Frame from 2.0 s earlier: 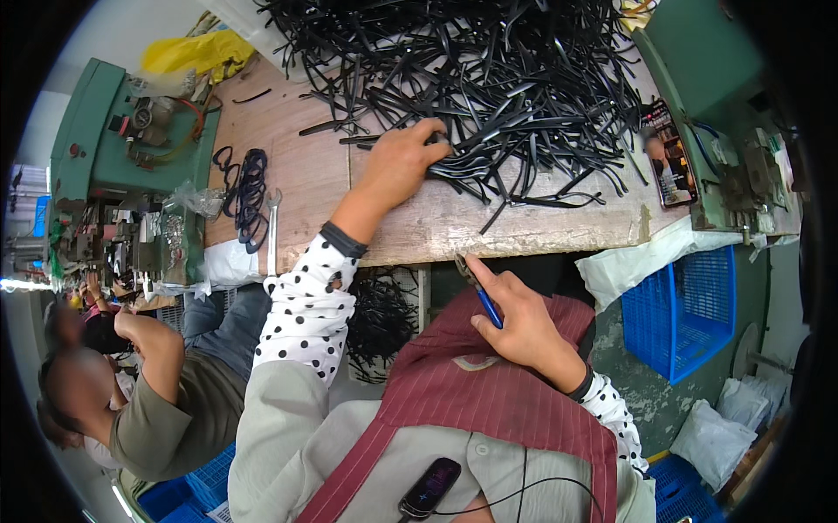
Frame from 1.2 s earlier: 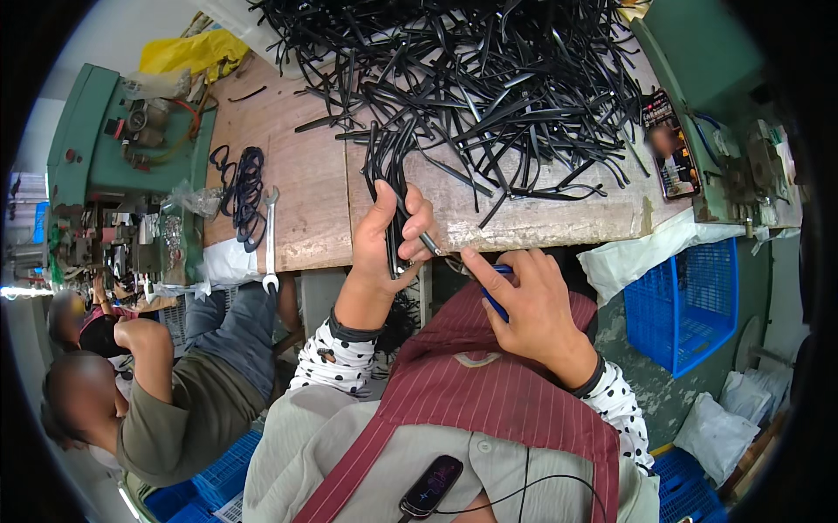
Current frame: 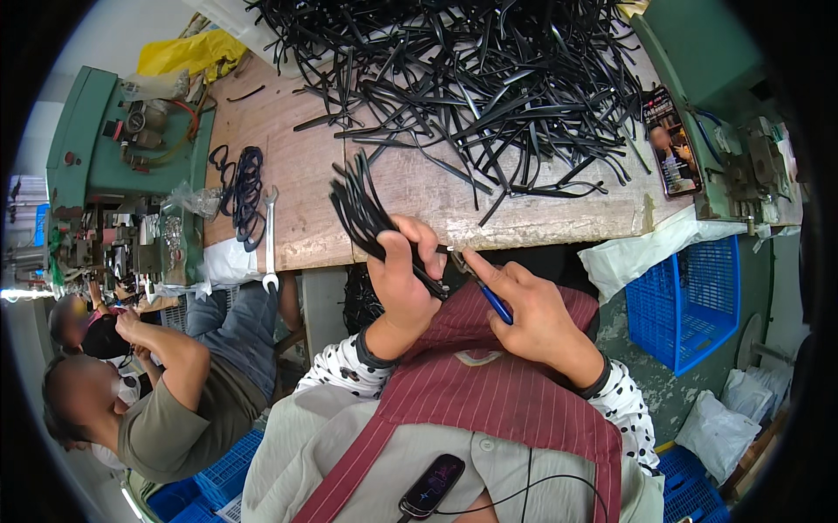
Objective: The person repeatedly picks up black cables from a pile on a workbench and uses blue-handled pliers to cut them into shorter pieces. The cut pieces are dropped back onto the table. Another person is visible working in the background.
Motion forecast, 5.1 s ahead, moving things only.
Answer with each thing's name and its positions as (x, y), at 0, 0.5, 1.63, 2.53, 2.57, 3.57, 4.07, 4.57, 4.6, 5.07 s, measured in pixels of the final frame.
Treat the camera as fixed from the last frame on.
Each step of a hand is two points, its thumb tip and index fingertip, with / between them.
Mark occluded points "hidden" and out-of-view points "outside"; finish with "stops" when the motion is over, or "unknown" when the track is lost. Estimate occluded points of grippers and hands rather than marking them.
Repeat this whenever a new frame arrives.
blue-handled pliers: (483, 286) (485, 286) (481, 291) (475, 277) (474, 278) (468, 290) (439, 193) (515, 181) (514, 184) (471, 208)
bundle of black plastic strips: (381, 234) (446, 158) (450, 145) (405, 204) (405, 205) (374, 231) (333, 214) (401, 214) (401, 210) (373, 217)
left hand: (382, 236)/(414, 235) (458, 175)/(441, 170) (420, 146)/(441, 128) (392, 186)/(428, 215) (393, 186)/(428, 216) (377, 231)/(406, 233) (361, 202)/(356, 205) (413, 202)/(428, 211) (415, 197)/(429, 206) (386, 203)/(398, 216)
right hand: (495, 313)/(466, 250) (490, 318)/(475, 250) (482, 325)/(472, 257) (494, 297)/(456, 254) (494, 298)/(455, 255) (476, 319)/(456, 255) (456, 219)/(427, 170) (505, 200)/(517, 139) (505, 202)/(516, 141) (482, 235)/(467, 188)

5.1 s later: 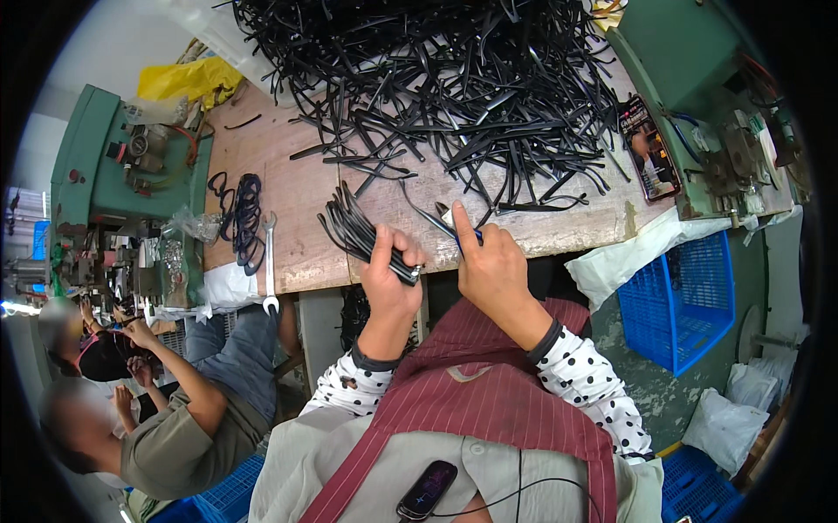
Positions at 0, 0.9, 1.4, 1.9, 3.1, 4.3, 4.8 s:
blue-handled pliers: (460, 228) (465, 290) (464, 287) (462, 298) (484, 324) (466, 289) (466, 301)
bundle of black plastic strips: (368, 239) (380, 224) (370, 232) (366, 268) (377, 164) (378, 227) (360, 268)
left hand: (380, 225)/(392, 237) (366, 210)/(397, 232) (358, 225)/(393, 243) (383, 279)/(404, 261) (410, 170)/(402, 161) (361, 218)/(397, 232) (393, 282)/(395, 260)
right hand: (471, 252)/(456, 208) (476, 308)/(446, 266) (483, 307)/(444, 269) (471, 322)/(447, 263) (476, 335)/(467, 282) (490, 308)/(447, 269) (474, 324)/(449, 263)

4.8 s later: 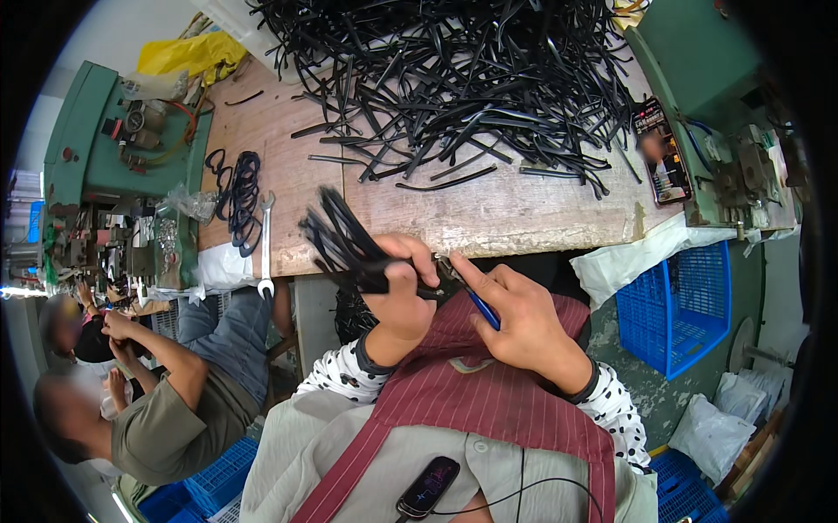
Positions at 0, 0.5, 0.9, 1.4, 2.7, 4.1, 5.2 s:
blue-handled pliers: (471, 293) (477, 294) (477, 298) (492, 286) (483, 297) (469, 291) (535, 227)
bundle of black plastic strips: (364, 255) (343, 274) hidden hidden hidden hidden hidden
small bunch of black plastic strips: hidden hidden hidden (394, 214) (401, 203) (379, 216) (417, 145)
left hand: (399, 272)/(401, 248) (357, 295)/(351, 283) (426, 230)/(419, 219) (407, 204)/(399, 196) (391, 199)/(415, 213) (378, 220)/(405, 228) (433, 143)/(423, 135)
right hand: (477, 317)/(456, 253) (479, 320)/(464, 257) (477, 324)/(465, 261) (490, 314)/(486, 250) (480, 315)/(469, 261) (474, 321)/(459, 254) (511, 239)/(541, 189)

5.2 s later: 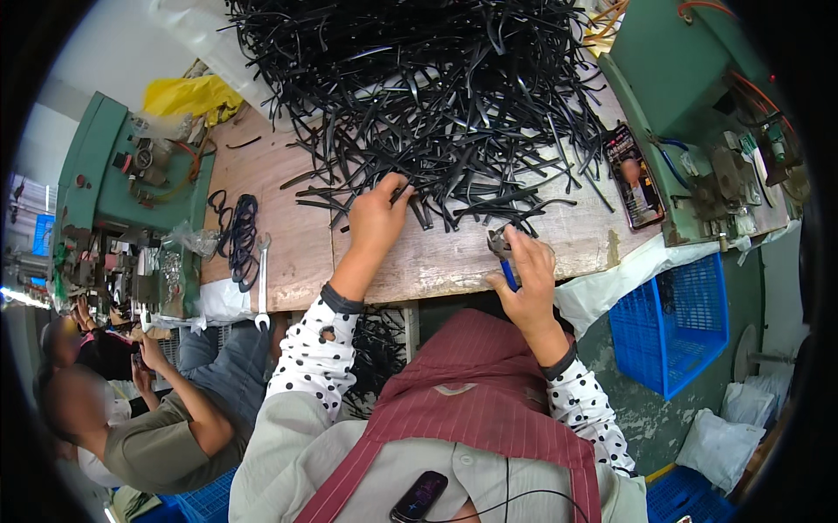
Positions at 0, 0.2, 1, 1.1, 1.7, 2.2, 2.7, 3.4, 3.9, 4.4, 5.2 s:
blue-handled pliers: (505, 263) (515, 271) (463, 317) (452, 323) (439, 326) (431, 324) (447, 314) (449, 314) (441, 319) (440, 318) (452, 312)
small bunch of black plastic strips: (397, 191) (397, 202) (369, 248) (362, 253) (360, 258) (345, 313) (375, 247) (362, 246) (361, 247) (350, 300) (354, 234)
left hand: (411, 189)/(402, 182) (407, 202)/(398, 194) (386, 251)/(404, 256) (371, 242)/(395, 260) (361, 246)/(383, 276) (359, 304)/(386, 297) (388, 237)/(395, 229) (372, 233)/(398, 241) (370, 235)/(394, 250) (368, 280)/(384, 276) (372, 216)/(381, 208)
right hand: (484, 275)/(509, 227) (483, 290)/(513, 238) (449, 356)/(462, 302) (446, 363)/(457, 296) (452, 357)/(437, 302) (436, 369)/(434, 301) (441, 359)/(448, 298) (452, 352)/(451, 289) (454, 355)/(441, 296) (442, 366)/(446, 297) (449, 356)/(455, 294)

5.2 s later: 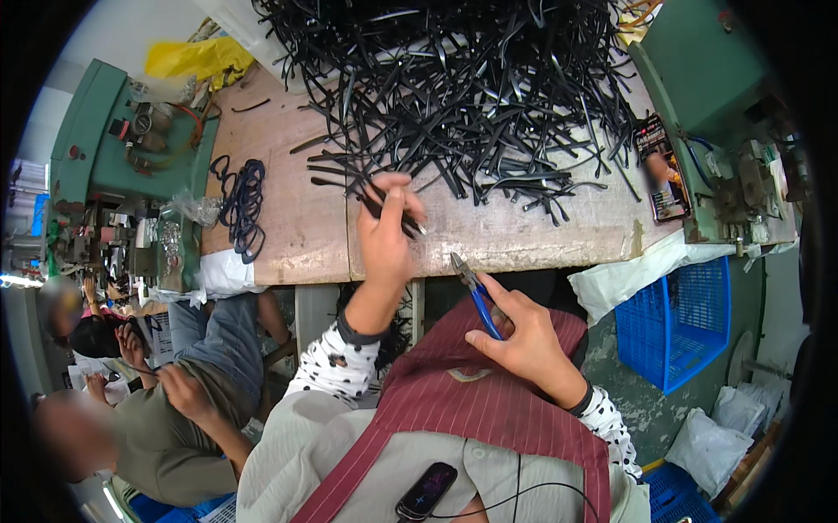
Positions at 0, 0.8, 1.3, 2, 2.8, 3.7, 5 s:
blue-handled pliers: (475, 292) (485, 290) (465, 299) (462, 303) (471, 301) (484, 295) (471, 299)
small bunch of black plastic strips: (373, 203) (425, 230) (386, 215) (369, 275) (447, 133) (469, 142) (376, 220)
left hand: (395, 184)/(404, 176) (421, 228)/(422, 217) (394, 201)/(415, 224) (400, 269)/(415, 261) (452, 142)/(443, 129) (463, 150)/(462, 142) (382, 207)/(410, 222)

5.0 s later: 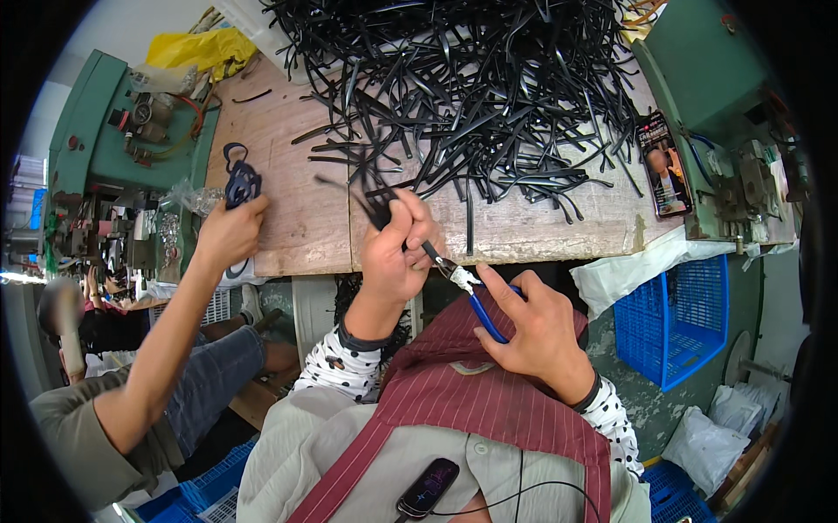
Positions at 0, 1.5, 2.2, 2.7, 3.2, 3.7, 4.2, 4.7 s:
blue-handled pliers: (475, 290) (495, 282) (471, 293) (472, 292) (472, 285) (479, 279) (492, 285) (486, 284)
small bunch of black plastic strips: (381, 209) (400, 177) (402, 191) (366, 249) (380, 275) (375, 212) (427, 125) (408, 173)
left hand: (387, 196)/(415, 212) (419, 169)/(433, 189) (404, 178)/(422, 212) (388, 244)/(407, 235) (417, 258)/(419, 247) (387, 195)/(413, 199) (439, 153)/(431, 143) (426, 191)/(422, 196)
right hand: (484, 329)/(479, 267) (486, 325)/(505, 252) (484, 330)/(478, 265) (474, 343)/(479, 267) (474, 337)/(479, 261) (476, 332)/(486, 259) (483, 333)/(500, 263) (476, 333)/(494, 261)

